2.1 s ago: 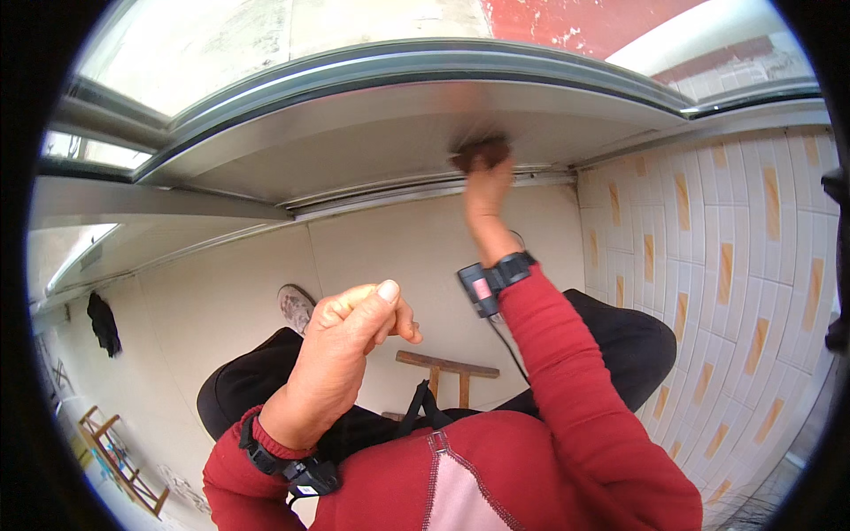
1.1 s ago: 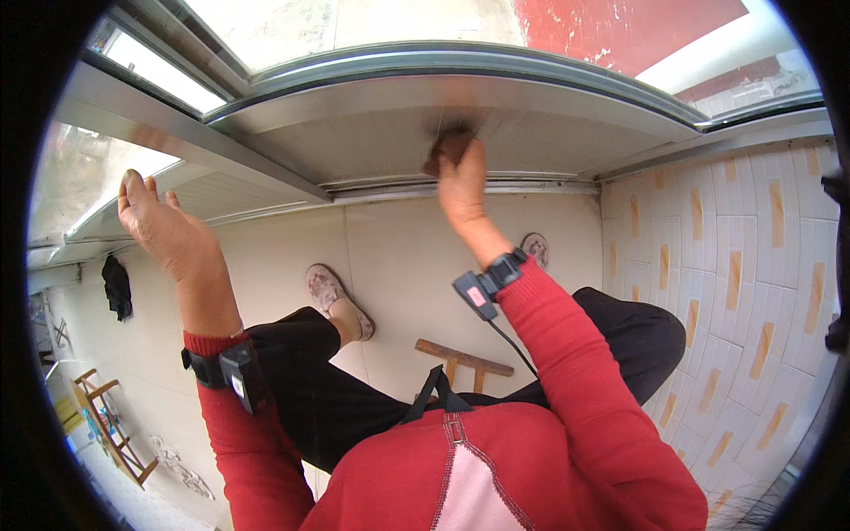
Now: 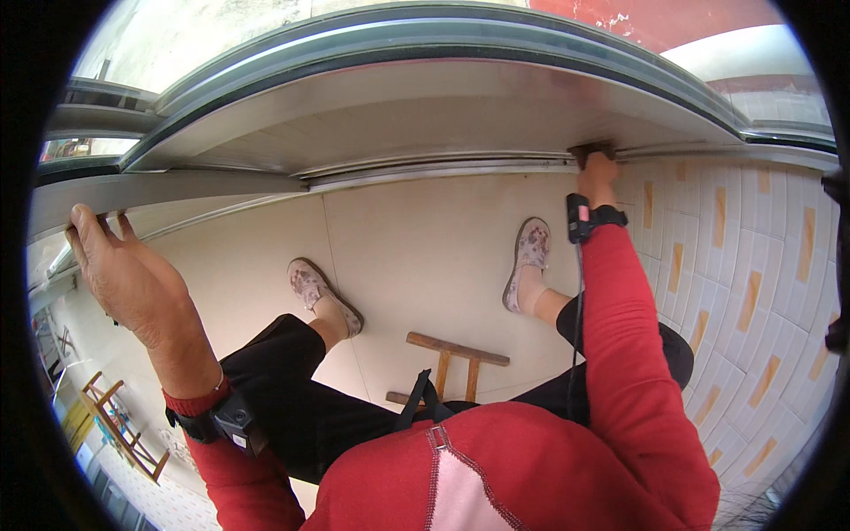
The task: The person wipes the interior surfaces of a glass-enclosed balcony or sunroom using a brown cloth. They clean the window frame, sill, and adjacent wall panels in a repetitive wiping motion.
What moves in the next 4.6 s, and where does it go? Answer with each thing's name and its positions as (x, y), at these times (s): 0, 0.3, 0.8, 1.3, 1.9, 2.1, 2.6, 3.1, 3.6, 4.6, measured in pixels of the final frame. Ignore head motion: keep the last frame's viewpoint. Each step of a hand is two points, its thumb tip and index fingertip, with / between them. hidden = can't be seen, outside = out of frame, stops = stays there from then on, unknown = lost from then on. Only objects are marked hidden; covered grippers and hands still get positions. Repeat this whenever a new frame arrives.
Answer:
brown cloth: (591, 153) (393, 155) (469, 94) (525, 105) (418, 147) (431, 150) (275, 144) (301, 169) (314, 176) (610, 103)
left hand: (76, 217)/(81, 204) (82, 206)/(88, 191) (89, 214)/(94, 178) (91, 223)/(88, 185) (82, 242)/(79, 191) (87, 224)/(90, 195) (99, 248)/(96, 200) (107, 252)/(102, 207) (115, 252)/(105, 205) (129, 188)/(120, 168)
right hand: (575, 165)/(580, 162) (392, 159)/(393, 160) (467, 111)/(455, 94) (519, 108)/(515, 92) (421, 146)/(415, 132) (428, 152)/(426, 141) (273, 140)/(265, 140) (296, 175)/(292, 168) (306, 182)/(306, 171) (642, 124)/(638, 98)

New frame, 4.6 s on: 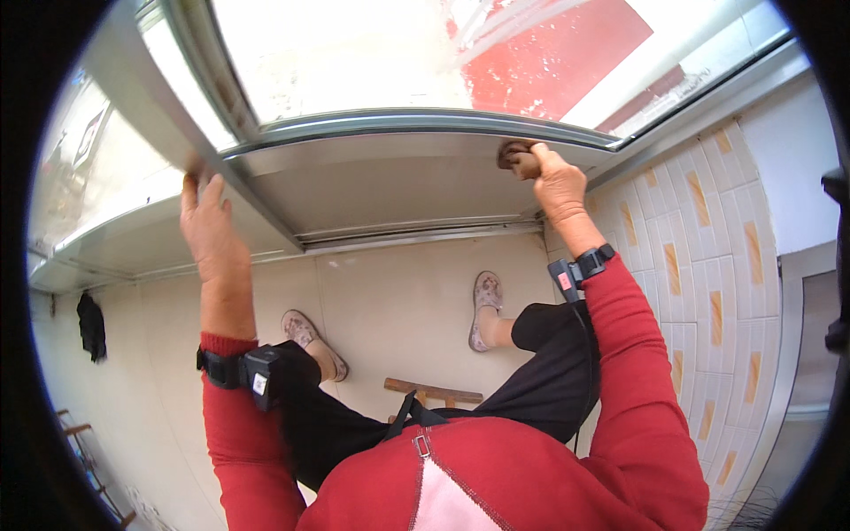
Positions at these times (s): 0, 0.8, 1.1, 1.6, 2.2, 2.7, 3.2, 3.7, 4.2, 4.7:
brown cloth: (518, 159) (555, 193) (441, 191) (283, 321) (200, 177) (171, 74) (150, 40) (158, 99) (164, 95) (167, 21)
left hand: (215, 175)/(194, 166) (222, 171)/(203, 162) (327, 188)/(283, 139) (296, 361)/(289, 307) unknown
right hand: (542, 168)/(535, 151) (570, 199)/(569, 185) (451, 207)/(440, 185) (300, 329)/(295, 324) (448, 308)/(438, 297) (494, 308)/(486, 299) (505, 311)/(495, 301) (451, 282)/(424, 245) (239, 162)/(217, 124) (437, 254)/(403, 215)

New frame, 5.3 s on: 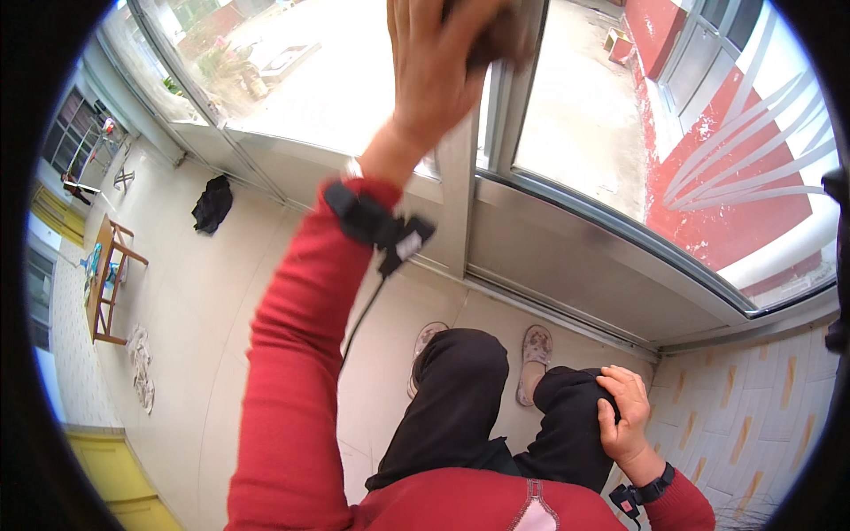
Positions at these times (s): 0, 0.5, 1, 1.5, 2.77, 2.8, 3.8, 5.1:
brown cloth: (495, 36) (483, 161) (490, 109) (498, 44) outside outside (473, 174) (415, 195)
left hand: (488, 42)/(510, 5) (502, 171)/(516, 151) unknown
right hand: (600, 403)/(602, 381) (611, 401)/(612, 382) (611, 398)/(613, 378) (611, 397)/(614, 379) outside outside (486, 184)/(461, 181) (422, 205)/(413, 202)

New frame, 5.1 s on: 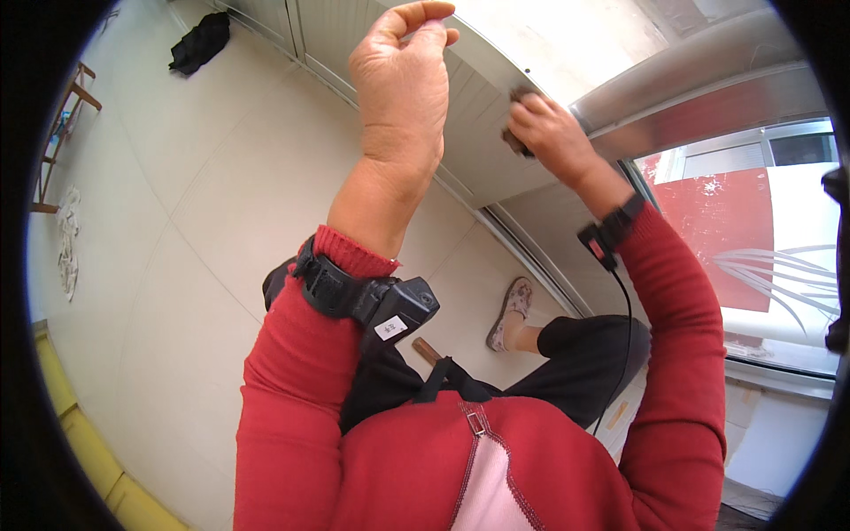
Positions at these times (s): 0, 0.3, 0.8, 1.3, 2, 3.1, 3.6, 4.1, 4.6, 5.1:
brown cloth: (522, 123) (546, 167) (588, 262) (590, 279) (574, 270) (484, 202) (456, 150) (505, 171) (464, 205) (569, 187)
left hand: (442, 21)/(454, 10) (676, 259)/(652, 280) outside outside outside/(633, 529) (229, 109)/(260, 90) (272, 101)/(308, 89) (324, 92)/(357, 90) (325, 85)/(360, 84) (375, 75)/(406, 80)
right hand: (524, 137)/(517, 129) (583, 224)/(580, 213) (591, 270)/(586, 256) (593, 282)/(592, 268) (578, 273)/(575, 258) (481, 219)/(479, 216) (454, 169)/(453, 164) (511, 171)/(511, 166) (468, 208)/(468, 202) (573, 197)/(571, 186)

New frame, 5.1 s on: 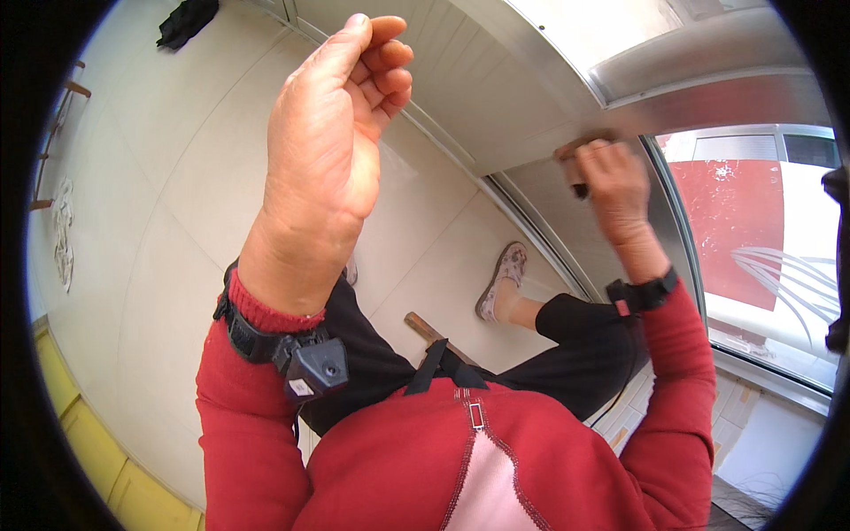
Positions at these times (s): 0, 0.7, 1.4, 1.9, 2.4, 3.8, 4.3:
brown cloth: (582, 159) (491, 184) (634, 141) (558, 147) (708, 71) hidden hidden
left hand: (351, 22)/(392, 27) (346, 46)/(384, 50) (393, 43)/(424, 51) (400, 34)/(429, 43) (367, 36)/(393, 40) (397, 33)/(420, 41) (467, 32)/(480, 39)
right hand: (586, 170)/(584, 159) (494, 183)/(493, 178) (640, 146)/(646, 135) (578, 144)/(580, 143) (730, 83)/(733, 57) unknown

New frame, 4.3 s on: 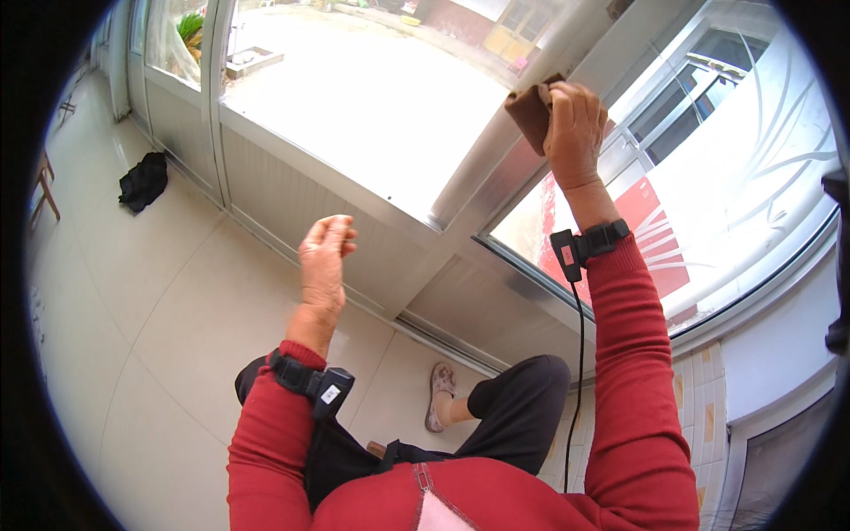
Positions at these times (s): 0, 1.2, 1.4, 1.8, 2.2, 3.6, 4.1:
brown cloth: (533, 113) (423, 268) (401, 258) (449, 221) (624, 15) (515, 162) (457, 252)
left hand: (343, 218)/(352, 219) (429, 266)/(430, 245) (414, 259)/(420, 244) (398, 262)/(430, 251) (399, 257)/(419, 249) (362, 246)/(374, 246) (370, 243)/(381, 246)
right hand: (546, 106)/(550, 95) (447, 245)/(446, 223) (415, 271)/(423, 231) (461, 219)/(460, 195) (618, 22)/(628, 2) (519, 175)/(510, 163) (445, 278)/(435, 268)

